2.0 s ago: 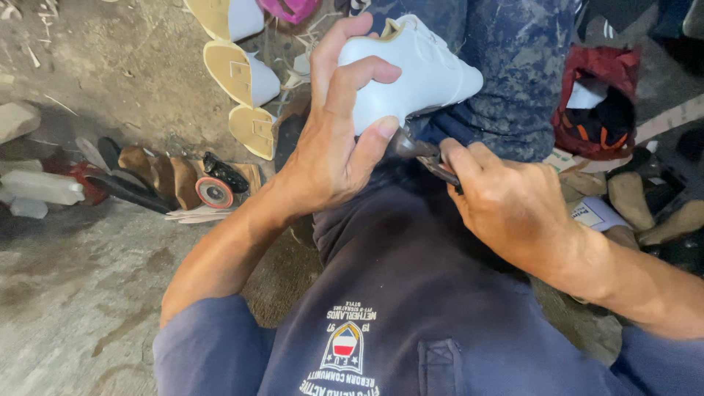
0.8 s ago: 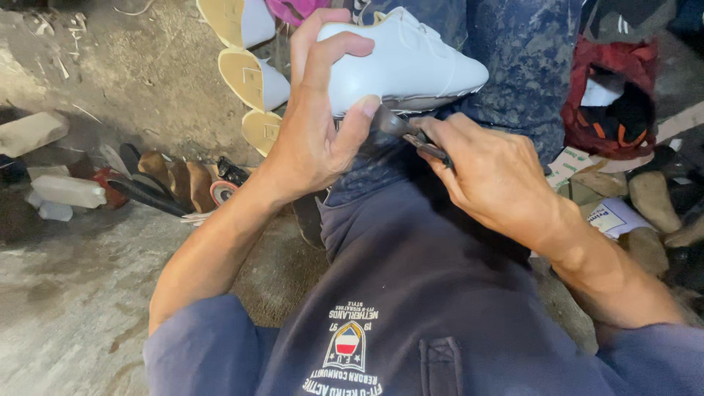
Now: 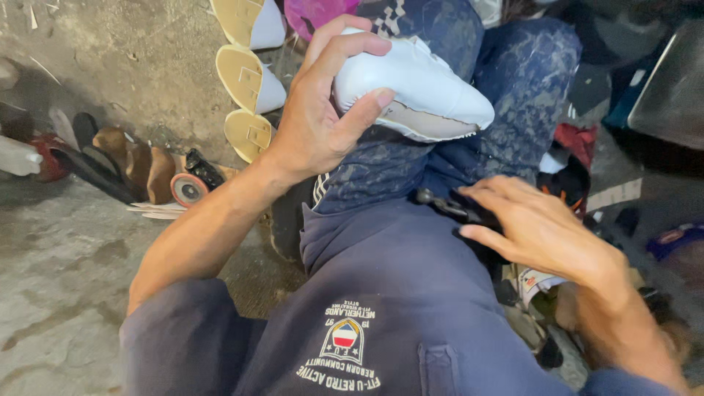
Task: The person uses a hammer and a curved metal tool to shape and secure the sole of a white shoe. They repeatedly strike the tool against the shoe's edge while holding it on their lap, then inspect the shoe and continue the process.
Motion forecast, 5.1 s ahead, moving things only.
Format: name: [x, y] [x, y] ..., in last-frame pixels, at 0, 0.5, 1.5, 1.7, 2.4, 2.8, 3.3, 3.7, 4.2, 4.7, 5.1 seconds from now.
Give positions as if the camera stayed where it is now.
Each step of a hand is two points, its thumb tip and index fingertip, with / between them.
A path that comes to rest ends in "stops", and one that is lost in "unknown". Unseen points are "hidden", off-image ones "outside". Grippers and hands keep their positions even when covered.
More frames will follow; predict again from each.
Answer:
white shoe on a last: [416, 93] [487, 99] [493, 90] [491, 88] [489, 95] [480, 93] [471, 79] [461, 81] [463, 93] [460, 73] [449, 106]
metal pincers: [462, 212] [445, 197] stops
cobbler's hammer: hidden hidden [498, 143] [505, 151] [485, 143] [555, 165] [512, 117] outside [547, 88] [528, 116] [503, 100]
left hand: [390, 96]/[390, 51] [451, 94]/[441, 47] [461, 99]/[451, 57] [462, 100]/[449, 56] [461, 101]/[444, 58] [469, 92]/[447, 53] [464, 86]/[445, 49] [378, 43]/outside [383, 37]/[448, 10] [383, 33]/[460, 24] [387, 38]/[445, 23]
right hand: [466, 219]/[472, 184] outside [474, 152]/[476, 137] [485, 160]/[484, 152] [471, 150]/[482, 150] [513, 158]/[513, 151] [472, 151]/[478, 152] outside [521, 99]/[512, 106] [500, 112]/[512, 106] [477, 94]/[487, 75]

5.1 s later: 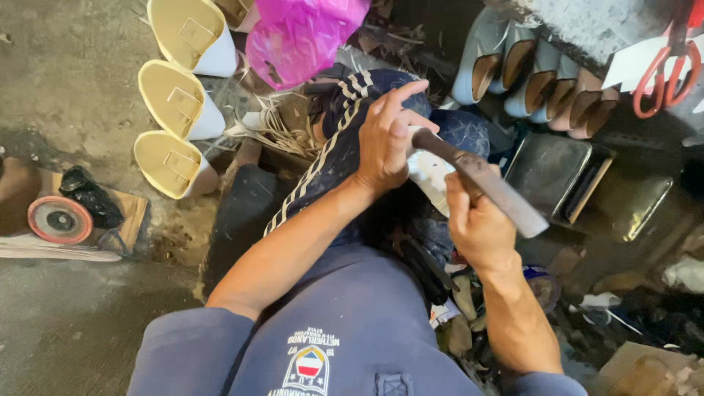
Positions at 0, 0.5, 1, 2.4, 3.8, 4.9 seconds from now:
white shoe on a last: [435, 174] [451, 171] [481, 169] [493, 172] [436, 179] [424, 173]
cobbler's hammer: [476, 176] [570, 215] [540, 217] [576, 214] [558, 246] [520, 206]
left hand: [399, 114]/[428, 104] [464, 90]/[501, 64] [497, 200]/[504, 148] [494, 197]/[506, 125] [453, 207]/[456, 156] [407, 197]/[408, 142]
right hand: [459, 169]/[462, 154] [540, 202]/[533, 197] [523, 218]/[519, 212] [546, 210]/[527, 235] [535, 240]/[534, 221] [493, 206]/[482, 221]

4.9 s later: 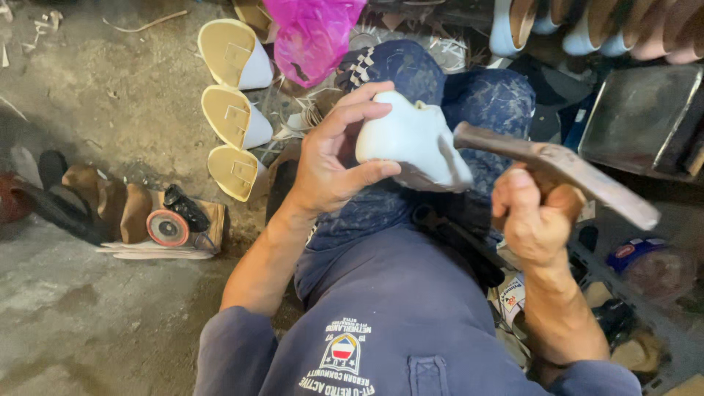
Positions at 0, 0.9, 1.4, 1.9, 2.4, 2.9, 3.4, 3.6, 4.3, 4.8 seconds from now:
white shoe on a last: [412, 141] [409, 140] [416, 134] [454, 143] [456, 134] [453, 139] [439, 142] [494, 160] [450, 154] [441, 145]
cobbler's hammer: [550, 165] [503, 173] [514, 162] [571, 165] [529, 164] [580, 173] [512, 170] [621, 182] [626, 205] [574, 187]
left hand: [400, 168]/[389, 111] [392, 155]/[388, 107] [395, 155]/[391, 110] [386, 103]/[428, 94] [383, 104]/[426, 97] [376, 99]/[425, 94] [370, 77]/[417, 94] [547, 165]/[517, 99] [491, 172]/[503, 133] [480, 167]/[491, 129]
right hand: [515, 170]/[507, 189] [468, 164]/[474, 155] [483, 162]/[494, 147] [547, 179]/[524, 174] [483, 160]/[479, 153] [503, 158]/[493, 181] [488, 179]/[482, 175] [586, 180]/[569, 196] [599, 207]/[596, 203] [547, 189]/[559, 177]

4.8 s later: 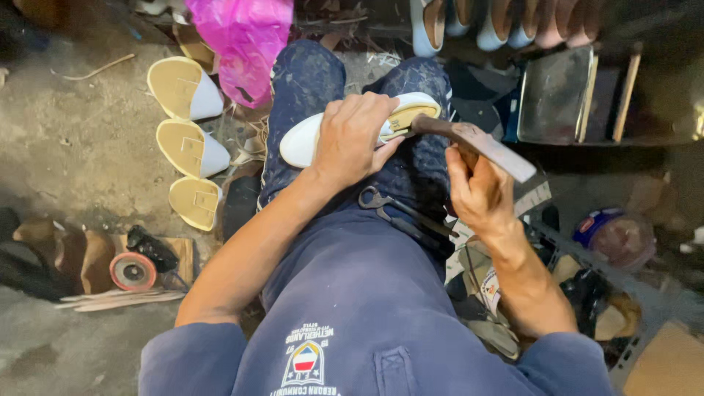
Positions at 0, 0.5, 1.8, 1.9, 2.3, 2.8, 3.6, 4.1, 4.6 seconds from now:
white shoe on a last: [359, 130] [361, 127] [426, 107] [427, 107] [428, 105] [370, 107] [324, 123] [321, 126] [340, 117]
cobbler's hammer: [471, 141] [480, 133] [536, 102] [510, 107] [528, 111] [498, 106] [429, 134] [433, 138] [456, 121]
left hand: [398, 145]/[397, 107] [399, 141]/[395, 106] [440, 130]/[410, 57] [441, 129]/[412, 56] [440, 129]/[413, 57] [387, 136]/[372, 85] [352, 147]/[335, 104] [335, 151]/[317, 106] [316, 143]/[297, 101]
right hand: [449, 147]/[459, 136] [456, 143]/[463, 138] [499, 112]/[491, 115] [495, 113]/[489, 117] [497, 120]/[493, 136] [473, 117]/[472, 129] [404, 133]/[412, 132] [405, 148]/[409, 138] [423, 132]/[427, 151]

